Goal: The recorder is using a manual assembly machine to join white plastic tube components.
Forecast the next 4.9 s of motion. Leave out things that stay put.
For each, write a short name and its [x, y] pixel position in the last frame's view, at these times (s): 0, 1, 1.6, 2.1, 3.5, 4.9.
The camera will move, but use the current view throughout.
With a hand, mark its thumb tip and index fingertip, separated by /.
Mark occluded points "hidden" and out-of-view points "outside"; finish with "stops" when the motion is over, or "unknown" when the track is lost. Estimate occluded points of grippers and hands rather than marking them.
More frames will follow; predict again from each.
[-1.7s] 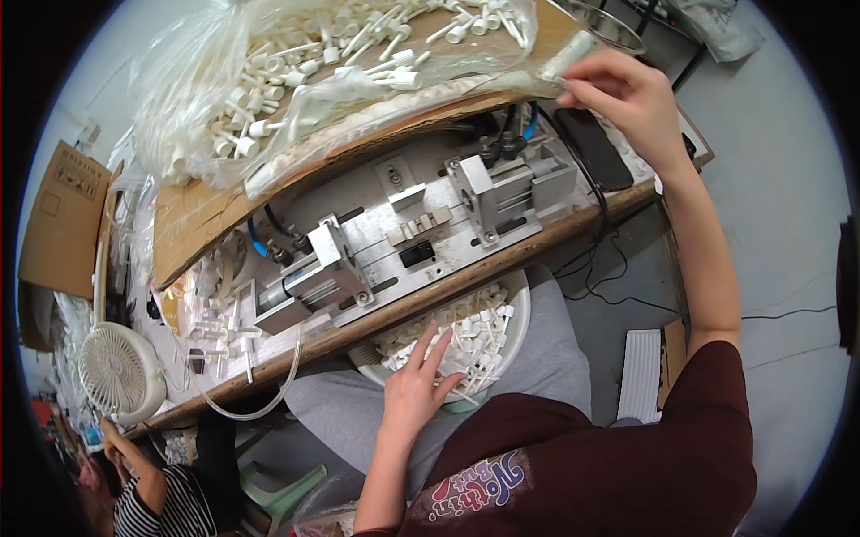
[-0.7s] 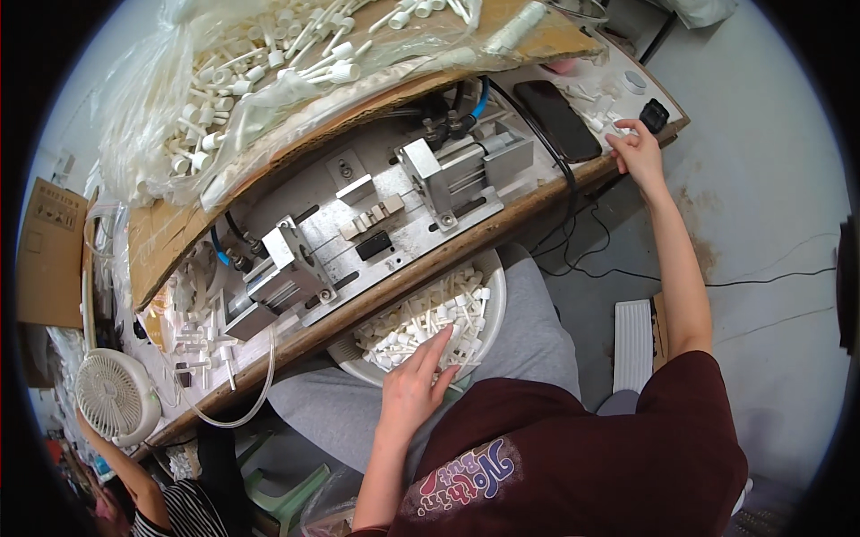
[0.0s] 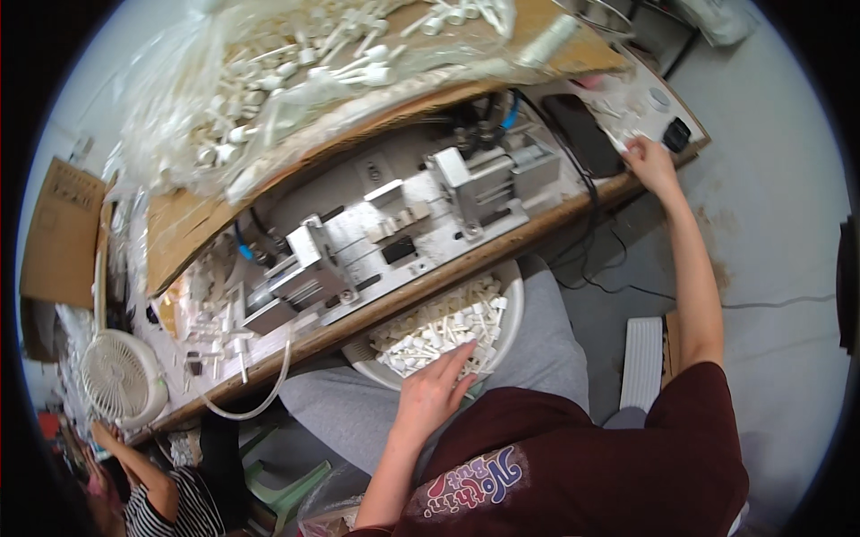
white plastic tube with cap: [619, 144] [440, 323] [438, 343] [442, 340] [398, 246] [394, 251]
white plastic tube with cap: hidden hidden hidden hidden [323, 86] [449, 247]
left hand: [472, 377]/[473, 342] [455, 350]/[451, 323] [450, 382]/[446, 356] [456, 378]/[450, 351] [436, 300]/[422, 279] [418, 293]/[407, 268]
right hand: [623, 153]/[629, 149] [476, 301]/[469, 294] [448, 271]/[439, 296] [442, 292]/[424, 292] [352, 81]/[353, 64] [475, 192]/[456, 209]

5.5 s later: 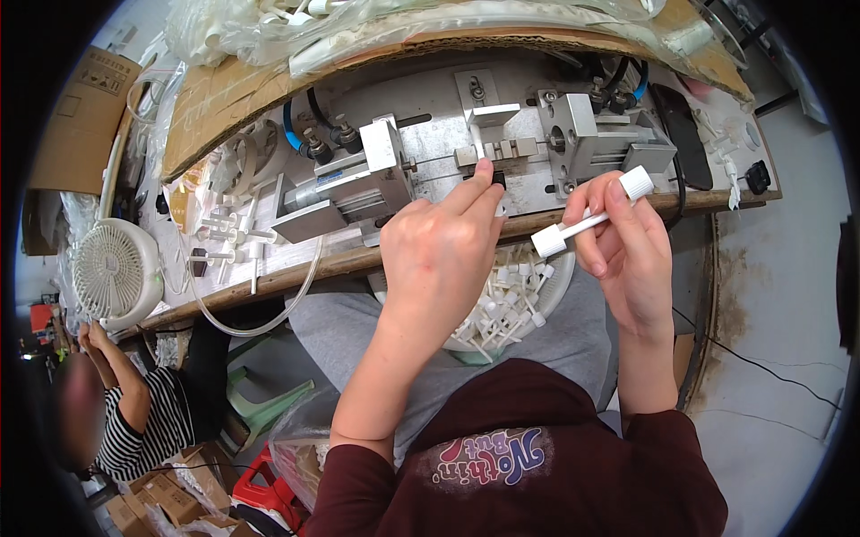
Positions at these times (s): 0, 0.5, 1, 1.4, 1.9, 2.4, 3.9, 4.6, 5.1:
white basin of plastic parts: [494, 298] [494, 298] [494, 298] [494, 298] [494, 298] [471, 303] [481, 288] [477, 273] [478, 251]
white plastic tube with cap: [480, 150] [482, 214] hidden hidden hidden hidden hidden hidden hidden
white plastic tube with cap: [563, 235] [545, 254] [481, 148] [479, 147] [503, 335] hidden hidden hidden hidden
white plastic tube with cap: [628, 189] [637, 182] [621, 213] [549, 194] [484, 160] [490, 173] hidden hidden hidden
left hand: [496, 221]/[496, 191] [530, 303]/[541, 269] [503, 219]/[501, 190] [498, 218]/[495, 190] [505, 351]/[506, 330] [428, 304]/[421, 298] [379, 264]/[372, 240] [367, 249]/[352, 236] [386, 214]/[369, 206]
right hand: [620, 181]/[597, 205] [625, 178]/[597, 172] [622, 245]/[619, 169] [548, 241]/[555, 207] [510, 220]/[509, 205] [510, 293]/[506, 253] [563, 297]/[565, 284] [495, 336]/[495, 335] [494, 290]/[491, 287]

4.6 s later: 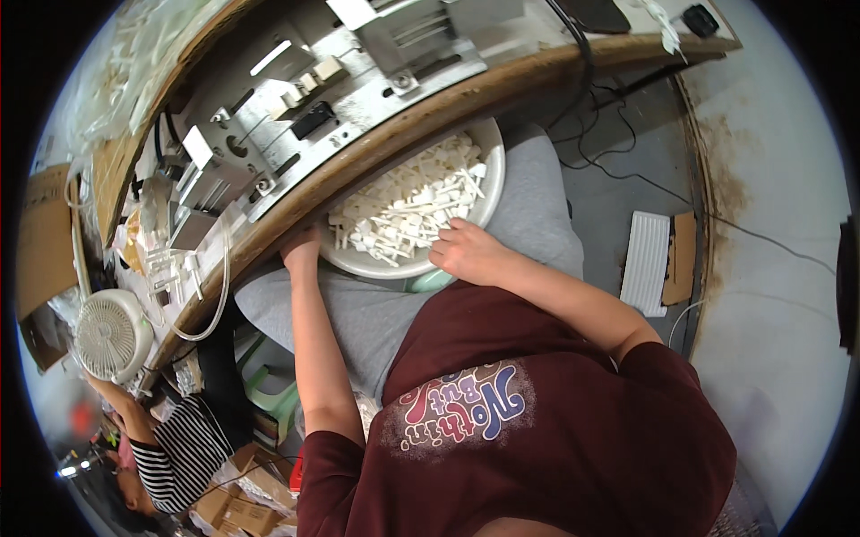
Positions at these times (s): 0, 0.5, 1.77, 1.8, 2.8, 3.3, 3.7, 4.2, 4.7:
white basin of plastic parts: [407, 201] [398, 180] [391, 169] [392, 167] [407, 185] [405, 184] [398, 184] [401, 186] [406, 202]
left hand: [311, 216]/[296, 209] [308, 179]/[297, 177] [298, 194]/[294, 200] [298, 193]/[295, 199] [324, 206]/[325, 203] [352, 215]/[310, 206] [410, 245]/[358, 228] [366, 222]/[327, 231] [424, 265]/[407, 231]
right hand: [446, 259]/[446, 258] [427, 213]/[425, 211] [411, 214]/[414, 211] [412, 214]/[415, 210] [436, 229]/[420, 215] [433, 226]/[418, 214] [433, 221]/[419, 208] [431, 220]/[417, 205] [454, 260]/[438, 251]

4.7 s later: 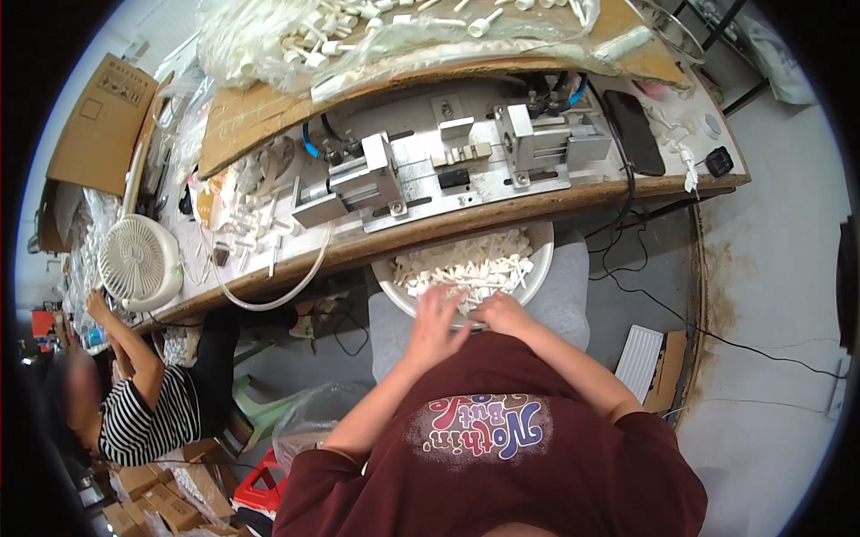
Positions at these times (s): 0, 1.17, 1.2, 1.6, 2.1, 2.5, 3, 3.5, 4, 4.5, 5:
white basin of plastic parts: [464, 268] [461, 240] stops
white plastic tube with cap: [419, 20] [436, 20] [428, 13] [460, 152] [452, 161] [452, 159] [455, 160] hidden hidden hidden hidden
white plastic tube with cap: [484, 23] [484, 23] [484, 23] [484, 23] [480, 33] [477, 46] [476, 161] [451, 154] [450, 152] hidden hidden
white plastic tube with cap: hidden hidden hidden [367, 41] [367, 41] [367, 41] [367, 41] [367, 41] [388, 47] [471, 118] [443, 213]
left hand: [467, 322]/[465, 290] [428, 38]/[427, 26] [428, 34]/[425, 22] [471, 192]/[465, 155] [460, 212]/[462, 188] [463, 215]/[463, 191] [463, 218]/[464, 192] [446, 210]/[434, 188] [411, 49]/[381, 41] [473, 165]/[476, 120] [444, 255]/[444, 224]
right hand: [484, 329]/[472, 318] [489, 260]/[483, 238] [492, 251]/[487, 229] [496, 46]/[497, 23] [471, 40]/[488, 35] [473, 69]/[476, 45] [492, 196]/[485, 170] [477, 212]/[472, 199] [468, 210]/[463, 192] outside [554, 24]/outside

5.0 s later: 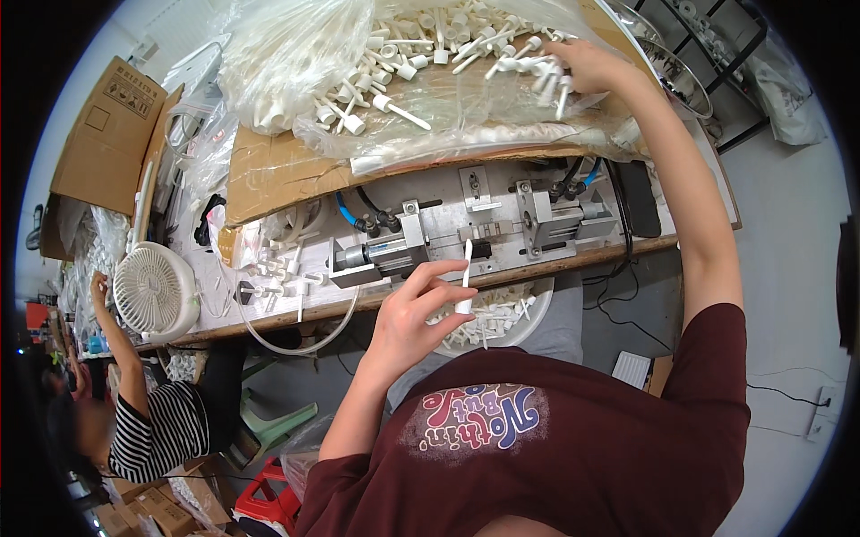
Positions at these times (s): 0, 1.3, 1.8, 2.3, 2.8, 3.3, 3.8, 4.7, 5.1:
white plastic tube with cap: [466, 282] [476, 220] [483, 230] [467, 255] [460, 252] [460, 258] [474, 223] [476, 216] [490, 281]
white plastic tube with cap: hidden [536, 103] [509, 233] [480, 233] [474, 222] [479, 252] hidden hidden hidden
white plastic tube with cap: hidden hidden hidden hidden hidden hidden hidden [561, 73] [520, 221]
white plastic tube with cap: hidden hidden hidden hidden hidden hidden hidden [575, 74] [527, 178]
left hand: [466, 320]/[468, 294] [482, 275]/[486, 256] [504, 276]/[492, 245] [465, 290]/[470, 265] [464, 288]/[467, 266] [458, 291]/[464, 269] [478, 278]/[483, 259] [482, 274]/[485, 256] [508, 293]/[499, 254]
right hand: [574, 82]/[542, 51] [527, 110]/[526, 90] [500, 264]/[501, 233] [493, 285]/[486, 263] [493, 273]/[483, 258] [498, 244]/[483, 224] [497, 106]/[463, 94] [555, 70]/[548, 73] [508, 190]/[503, 209]

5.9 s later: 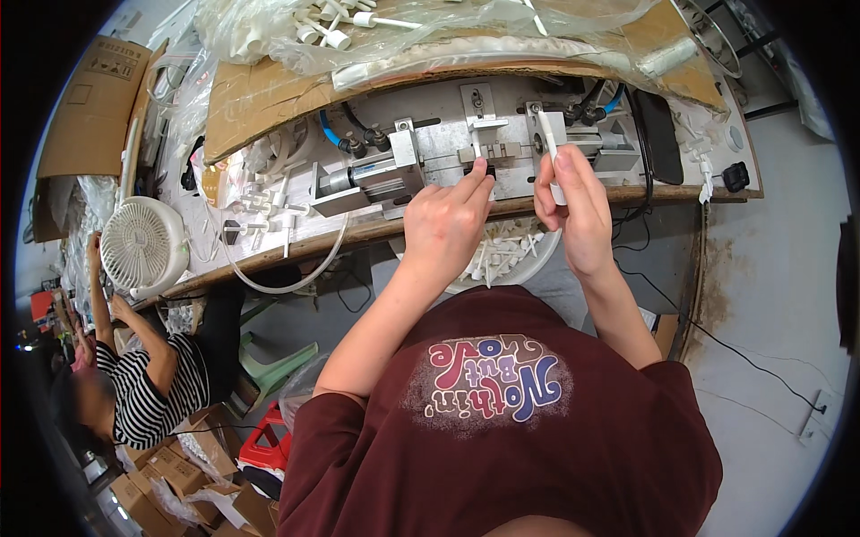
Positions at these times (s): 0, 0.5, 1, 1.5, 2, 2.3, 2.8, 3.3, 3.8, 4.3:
white plastic tube with cap: [552, 161] [536, 175] [484, 168] [478, 154] [477, 144] [475, 143] [478, 144] [492, 212] hidden hidden
white plastic tube with cap: hidden hidden outside [461, 1] [424, 8] outside outside [502, 159] [498, 214] [478, 147]
white plastic tube with cap: hidden hidden hidden hidden hidden hidden [536, 5] [535, 168] [532, 191] [575, 173]
white plastic tube with cap: hidden hidden hidden hidden hidden hidden [602, 37] [603, 181] [593, 198] [598, 222]
left hand: [485, 202]/[487, 183] [497, 211]/[499, 177] [484, 208]/[487, 183] [480, 212]/[483, 191] [482, 207]/[485, 185] [485, 205]/[486, 183] [486, 204]/[489, 184] [508, 232]/[482, 158] [483, 244]/[490, 197] [486, 205]/[487, 185]
right hand: [563, 155]/[542, 183] [538, 168]/[527, 163] [511, 9]/outside [476, 7]/outside [459, 10]/outside outside [546, 5]/[534, 19] [549, 165]/[543, 176] [542, 185]/[528, 192] [578, 139]/[558, 163]

